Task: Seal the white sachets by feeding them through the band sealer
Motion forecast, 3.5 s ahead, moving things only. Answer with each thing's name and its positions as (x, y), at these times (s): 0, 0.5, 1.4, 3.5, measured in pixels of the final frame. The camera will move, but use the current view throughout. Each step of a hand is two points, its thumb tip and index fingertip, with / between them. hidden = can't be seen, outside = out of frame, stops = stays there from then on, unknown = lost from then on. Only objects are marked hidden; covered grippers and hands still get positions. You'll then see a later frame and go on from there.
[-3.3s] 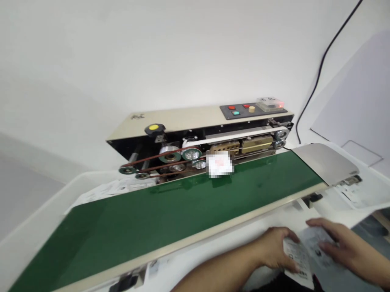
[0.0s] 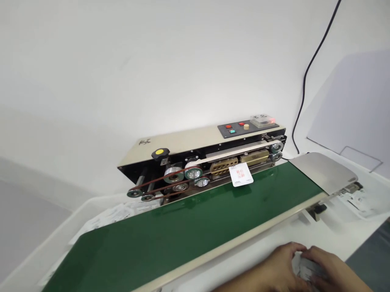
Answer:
white sachet: (310, 269) (322, 283) (323, 276) (281, 159)
bunch of white sachets: (299, 266) (302, 276) (301, 270) (301, 259)
left hand: outside/(308, 251) outside/(307, 249) (319, 288)/(304, 245) outside/(303, 245)
right hand: (317, 280)/(299, 264) (312, 256)/(319, 261) (330, 257)/(341, 269) (291, 161)/(291, 166)

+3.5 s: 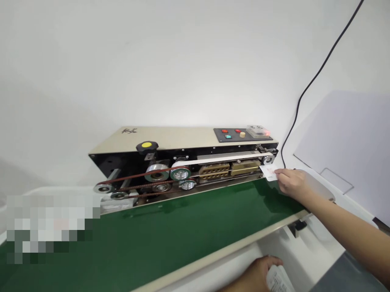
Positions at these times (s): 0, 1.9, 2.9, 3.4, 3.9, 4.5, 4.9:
white sachet: (269, 172) (146, 196) stops
white sachet: hidden (290, 291) (330, 238) (309, 172) (281, 166) (274, 172) (264, 173)
bunch of white sachets: (278, 280) outside outside outside (284, 289) (282, 285) (281, 286)
left hand: outside/(281, 264) outside/(290, 285) outside/(283, 266) outside/(282, 269) stops
right hand: (280, 175)/(279, 180) (288, 284)/(285, 291) (331, 248)/(334, 219) (312, 175)/(321, 173) (293, 171)/(288, 172) (285, 175)/(281, 181) (274, 178)/(272, 183)

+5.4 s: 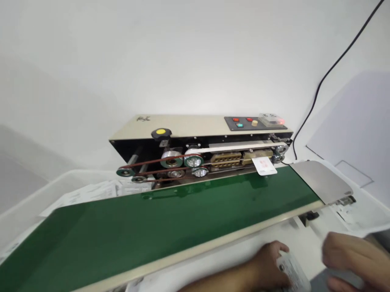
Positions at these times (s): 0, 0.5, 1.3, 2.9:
bunch of white sachets: (292, 272) (291, 273) hidden (273, 162)
left hand: (290, 291)/(287, 249) (289, 279)/(286, 244) outside/(291, 255) (297, 291)/(288, 254)
right hand: (319, 264)/(319, 257) (299, 265)/(300, 258) unknown

